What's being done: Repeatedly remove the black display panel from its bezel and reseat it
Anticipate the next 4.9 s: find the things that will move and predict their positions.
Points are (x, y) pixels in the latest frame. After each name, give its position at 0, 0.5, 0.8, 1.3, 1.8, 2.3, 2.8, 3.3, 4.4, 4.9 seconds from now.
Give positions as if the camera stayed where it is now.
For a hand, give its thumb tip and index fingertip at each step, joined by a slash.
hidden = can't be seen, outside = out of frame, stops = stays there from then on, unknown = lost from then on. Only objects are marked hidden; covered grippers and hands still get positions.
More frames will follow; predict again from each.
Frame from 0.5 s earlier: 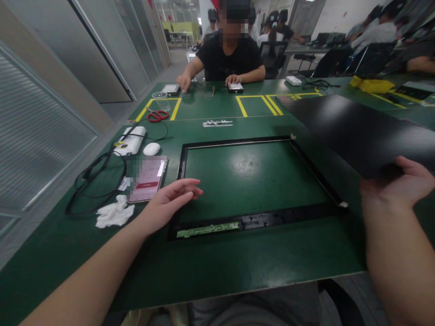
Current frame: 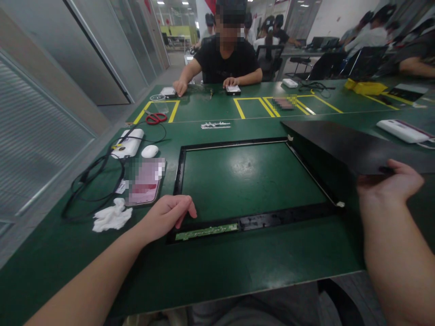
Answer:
black display panel: (357, 148) (342, 144) (339, 143) (337, 144) (338, 143) (336, 138) (277, 159) (235, 179) (229, 184) (235, 184)
left hand: (192, 198)/(193, 220) (202, 209)/(204, 219) (203, 212)/(206, 218) (203, 211)/(206, 217) (203, 211)/(206, 217) (194, 202)/(198, 191) (153, 168)/(178, 168) (145, 178)/(151, 174) (158, 178)/(171, 167) (162, 180)/(172, 170)
right hand: (385, 161)/(392, 159) (360, 163)/(364, 159) (358, 161)/(362, 155) (352, 160)/(361, 155) (352, 160)/(361, 156) (366, 152)/(381, 149) unknown

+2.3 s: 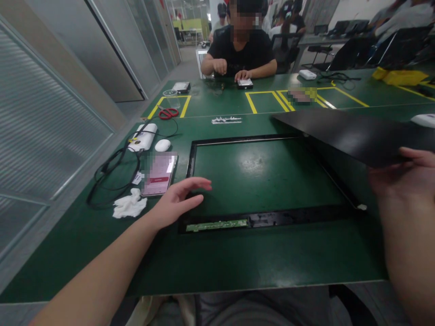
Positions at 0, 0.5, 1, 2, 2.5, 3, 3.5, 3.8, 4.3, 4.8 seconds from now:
black display panel: (360, 134) (292, 155) (245, 175) (239, 179) (245, 180) (248, 180) (248, 178) (249, 178) stops
left hand: (204, 196)/(208, 185) (166, 160)/(189, 162) (159, 170)/(164, 166) (171, 170)/(182, 161) (174, 173)/(183, 164) (191, 169)/(195, 161) (192, 177)/(197, 166) (193, 174)/(196, 169) (195, 174)/(192, 174) (192, 176)/(195, 168)

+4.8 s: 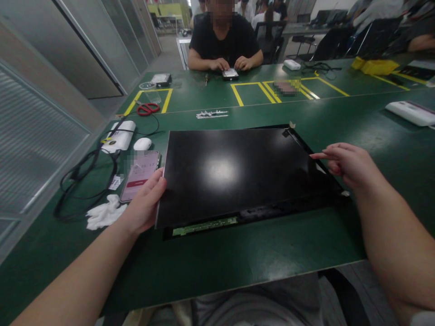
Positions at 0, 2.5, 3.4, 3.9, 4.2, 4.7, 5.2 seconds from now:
left hand: (173, 177)/(179, 167) (175, 180)/(177, 168) (184, 187)/(186, 167) stops
right hand: (320, 152)/(328, 153) (311, 158)/(318, 159) (310, 158)/(317, 158) (312, 159)/(318, 159) (312, 158)/(318, 159) (314, 157)/(315, 158) (315, 157)/(315, 157)

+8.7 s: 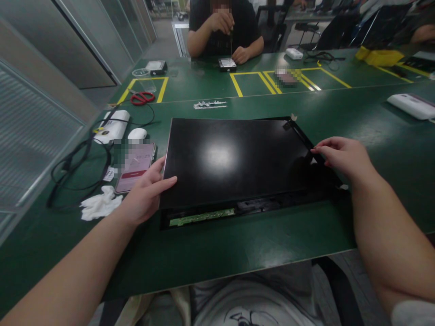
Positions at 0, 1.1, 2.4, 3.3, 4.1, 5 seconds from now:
left hand: (183, 178)/(180, 156) (185, 182)/(183, 164) (185, 185)/(182, 169) (186, 185)/(182, 168) (183, 186)/(177, 159) (183, 185)/(176, 159)

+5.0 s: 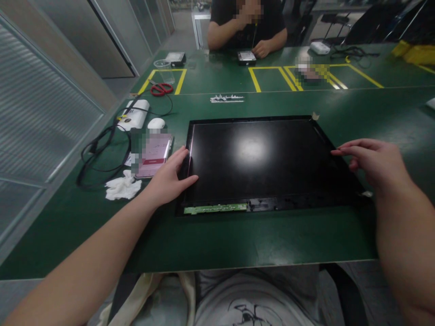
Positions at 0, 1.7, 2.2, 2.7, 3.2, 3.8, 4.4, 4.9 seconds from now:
left hand: (196, 176)/(191, 150) (189, 168)/(189, 146) (182, 160)/(174, 144) (190, 165)/(180, 143) (194, 166)/(192, 148) (181, 153)/(193, 152) (204, 170)/(197, 161) (205, 172)/(195, 162)

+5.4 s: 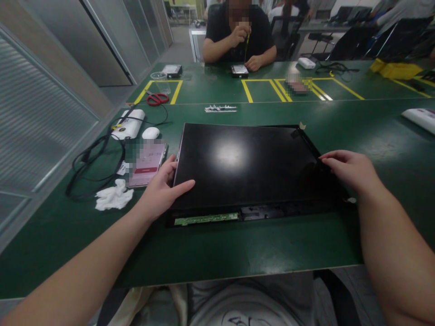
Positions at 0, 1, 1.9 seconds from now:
black display panel: (249, 164) (250, 156) (263, 145)
left hand: (197, 180)/(188, 170) (196, 182)/(184, 164) (179, 173)/(174, 158)

